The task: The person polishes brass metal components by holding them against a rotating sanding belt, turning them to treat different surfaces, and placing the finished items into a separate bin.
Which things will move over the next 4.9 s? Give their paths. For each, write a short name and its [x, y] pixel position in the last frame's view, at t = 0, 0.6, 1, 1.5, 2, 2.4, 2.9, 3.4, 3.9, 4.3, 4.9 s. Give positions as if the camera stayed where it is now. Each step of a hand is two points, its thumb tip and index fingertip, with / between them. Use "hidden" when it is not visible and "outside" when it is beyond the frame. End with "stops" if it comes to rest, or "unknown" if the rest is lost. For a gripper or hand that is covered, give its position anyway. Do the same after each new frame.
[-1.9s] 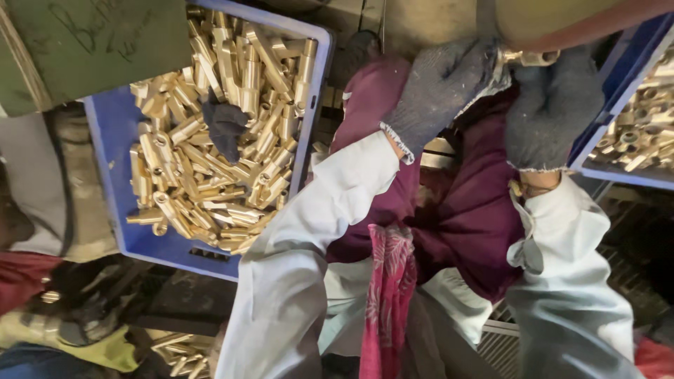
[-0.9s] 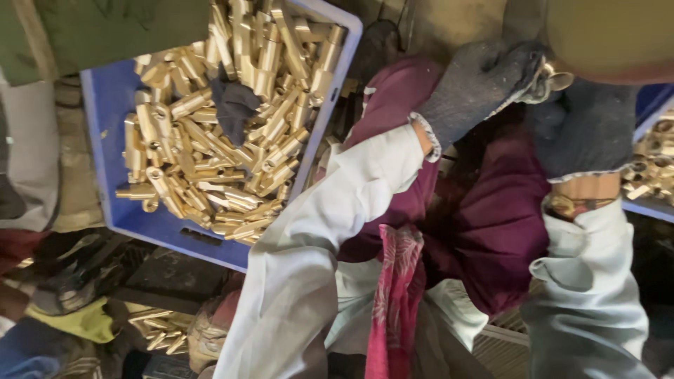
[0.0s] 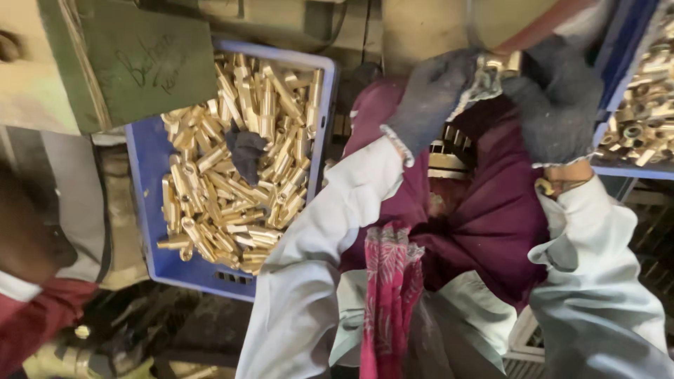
brass tee fitting: [503, 63] [498, 54] [527, 125] hidden hidden hidden hidden hidden hidden hidden hidden
brass tee fitting: hidden hidden hidden hidden hidden hidden [522, 140] [514, 113] [508, 54] [508, 63] [512, 62]
worn grey cloth pad: [479, 87] [484, 73] [501, 142] [373, 94] [376, 97] [385, 111] [483, 142] [490, 117] [493, 78] [496, 79] [487, 74]
left hand: [466, 65]/[480, 69] [468, 50]/[486, 49] [483, 120]/[484, 121] [368, 93]/[372, 78] [378, 113]/[369, 93] [393, 123]/[372, 96] [466, 150]/[471, 130] [477, 114]/[488, 104] [479, 57]/[486, 55] [484, 51]/[490, 58] [476, 51]/[488, 58]
right hand: [504, 85]/[516, 40] [509, 53]/[517, 59] [536, 146]/[533, 133] [624, 159]/[625, 156] [608, 116]/[637, 91] [648, 82]/[654, 76] [522, 146]/[535, 117] [527, 119]/[528, 89] [520, 66]/[519, 54] [528, 53]/[524, 57] [510, 67]/[522, 48]

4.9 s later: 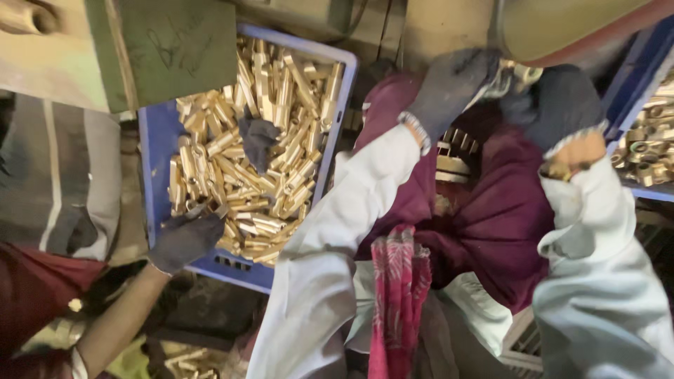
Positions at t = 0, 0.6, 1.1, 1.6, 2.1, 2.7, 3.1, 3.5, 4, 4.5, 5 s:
brass tee fitting: [523, 73] [550, 73] [539, 77] [532, 78] [529, 135] [518, 67] [531, 109] hidden hidden hidden hidden
brass tee fitting: hidden hidden hidden hidden hidden hidden hidden hidden hidden [547, 164] [527, 181]
worn grey cloth pad: [497, 83] [519, 91] [530, 93] [518, 89] [500, 150] [506, 90] [501, 132] [458, 106] [494, 111] [507, 175] [498, 193]
left hand: [488, 59]/[499, 68] [512, 57]/[521, 64] [522, 59]/[530, 63] [507, 56]/[512, 73] [500, 119]/[511, 123] [488, 68]/[495, 76] [495, 105]/[498, 113] [448, 86]/[470, 86] [483, 104]/[499, 100] [504, 158]/[522, 156] [481, 187]/[499, 168]
right hand: [522, 77]/[534, 59] [538, 80]/[548, 66] [532, 83]/[544, 67] [522, 106]/[522, 91] [523, 151]/[541, 109] [536, 72]/[537, 69] [532, 129]/[535, 124] [571, 172]/[565, 173] [663, 136]/outside [564, 197]/[571, 160] [514, 187]/[535, 164]

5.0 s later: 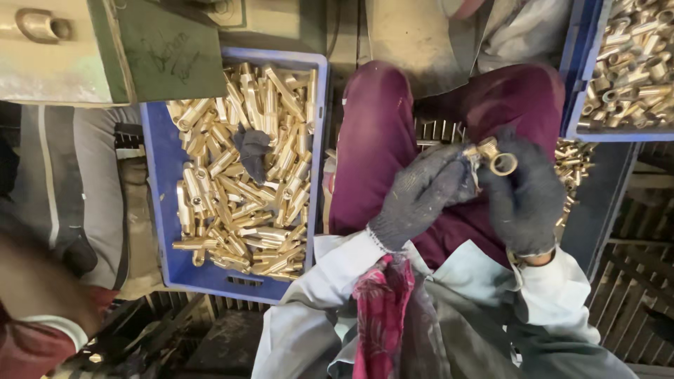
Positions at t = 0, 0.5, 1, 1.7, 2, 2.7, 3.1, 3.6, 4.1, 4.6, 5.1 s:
brass tee fitting: [495, 158] [482, 148] [492, 90] [489, 56] [489, 70] [491, 89] [506, 59] [496, 61] [486, 58] [485, 72] [481, 59]
worn grey cloth pad: [470, 172] [460, 151] [475, 103] [479, 79] [480, 81] [474, 100] [487, 82] [487, 78] [475, 75] [462, 103] [475, 82]
left hand: [452, 167]/[467, 149] [451, 145]/[459, 143] [461, 89]/[468, 93] [463, 59]/[460, 66] [468, 61]/[474, 66] [465, 71]/[476, 84] [469, 61]/[477, 63] [469, 53]/[476, 60] [459, 55]/[470, 57] [452, 78]/[457, 91] [454, 70]/[464, 79]
right hand: [487, 167]/[500, 143] [481, 156]/[485, 128] [505, 93]/[504, 70] [494, 59]/[495, 50] [496, 43]/[494, 33] [486, 95]/[504, 63] [497, 66]/[497, 46] [493, 60]/[503, 36] [472, 80]/[486, 49] [481, 86]/[499, 46] [499, 66]/[502, 74]

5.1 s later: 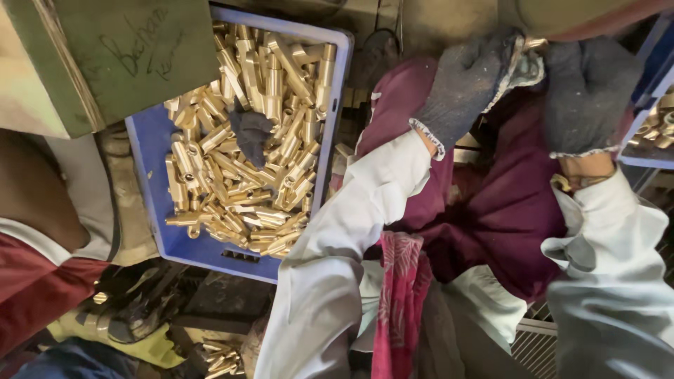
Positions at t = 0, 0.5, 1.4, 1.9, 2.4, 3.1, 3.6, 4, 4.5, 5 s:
brass tee fitting: [534, 43] [552, 95] [535, 136] [553, 61] [544, 51] [547, 108] [593, 164] hidden hidden hidden
worn grey cloth pad: [520, 69] [511, 120] [486, 135] [512, 78] [514, 62] [511, 101] [521, 140] [476, 93] [465, 106] [479, 119]
left hand: [497, 53]/[507, 64] [505, 85]/[517, 97] [454, 138]/[469, 123] [508, 59]/[513, 69] [498, 42]/[506, 54] [515, 71]/[523, 83] [504, 124]/[504, 126] [461, 81]/[475, 70] [454, 92]/[466, 83] [464, 104]/[484, 101]
right hand: [557, 59]/[557, 67] [567, 105]/[554, 106] [537, 152]/[550, 117] [594, 62]/[579, 49] [544, 56]/[568, 24] [558, 119]/[578, 94] [574, 179]/[613, 146] [605, 157]/[604, 158] [640, 116]/[661, 79] [665, 126]/outside

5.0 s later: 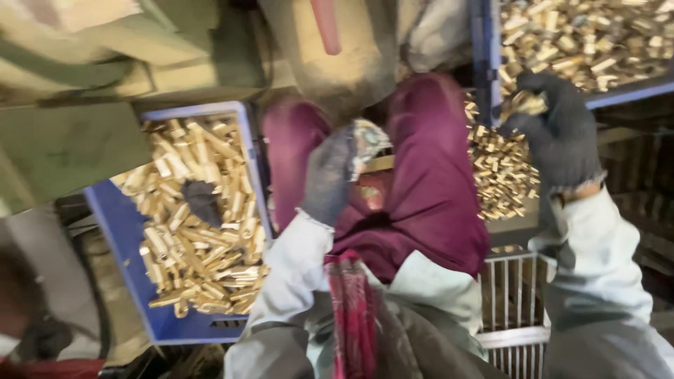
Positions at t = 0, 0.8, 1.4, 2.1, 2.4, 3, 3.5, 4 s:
brass tee fitting: [526, 105] [406, 104] [399, 74] [414, 81] [407, 76] [408, 77] [415, 72] [418, 76]
worn grey cloth pad: [368, 143] [392, 118] [398, 96] [403, 92] [398, 88] [396, 96] [410, 95] [416, 89]
left hand: [347, 135]/[369, 128] [381, 111]/[390, 109] [385, 83]/[387, 75] [382, 77]/[386, 91] [382, 70]/[394, 76] [378, 70]/[392, 81] [391, 71]/[400, 78] [395, 70]/[405, 76]
right hand: [515, 114]/[527, 87] [417, 115]/[408, 87] [400, 79]/[404, 70] [414, 77]/[415, 63] [400, 96]/[401, 76] [404, 87]/[403, 68] [405, 79]/[418, 64] [399, 70]/[404, 47]

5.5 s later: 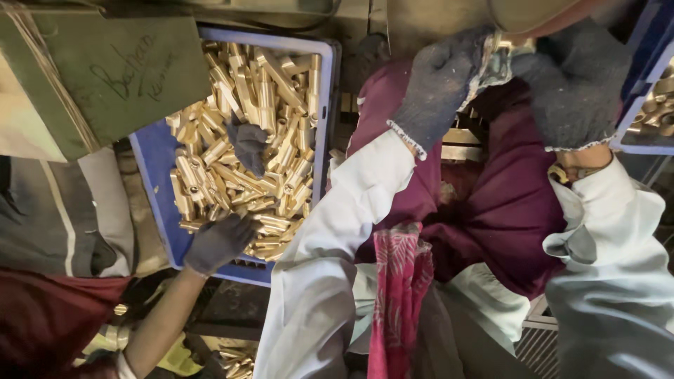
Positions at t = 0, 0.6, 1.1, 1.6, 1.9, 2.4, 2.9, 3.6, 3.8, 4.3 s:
brass tee fitting: [514, 44] [493, 34] [525, 105] [511, 67] [512, 52] [510, 31] [519, 157] [518, 45] [520, 34] [614, 160]
worn grey cloth pad: [491, 67] [482, 57] [484, 126] [481, 87] [484, 65] [482, 59] [484, 160] [490, 63] [489, 59] [378, 99]
left hand: [470, 55]/[482, 58] [470, 34]/[482, 43] [472, 100]/[486, 92] [467, 63]/[476, 64] [465, 47]/[474, 59] [464, 49]/[478, 47] [478, 137]/[495, 117] [468, 46]/[481, 53] [473, 41]/[485, 46] [386, 105]/[384, 105]
right hand: [527, 65]/[528, 32] [514, 44]/[523, 65] [542, 119]/[550, 69] [546, 52]/[533, 45] [513, 41]/[530, 13] [515, 66]/[529, 31] [559, 159]/[561, 118] [526, 52]/[537, 28] [516, 57]/[526, 41] [595, 162]/[594, 157]

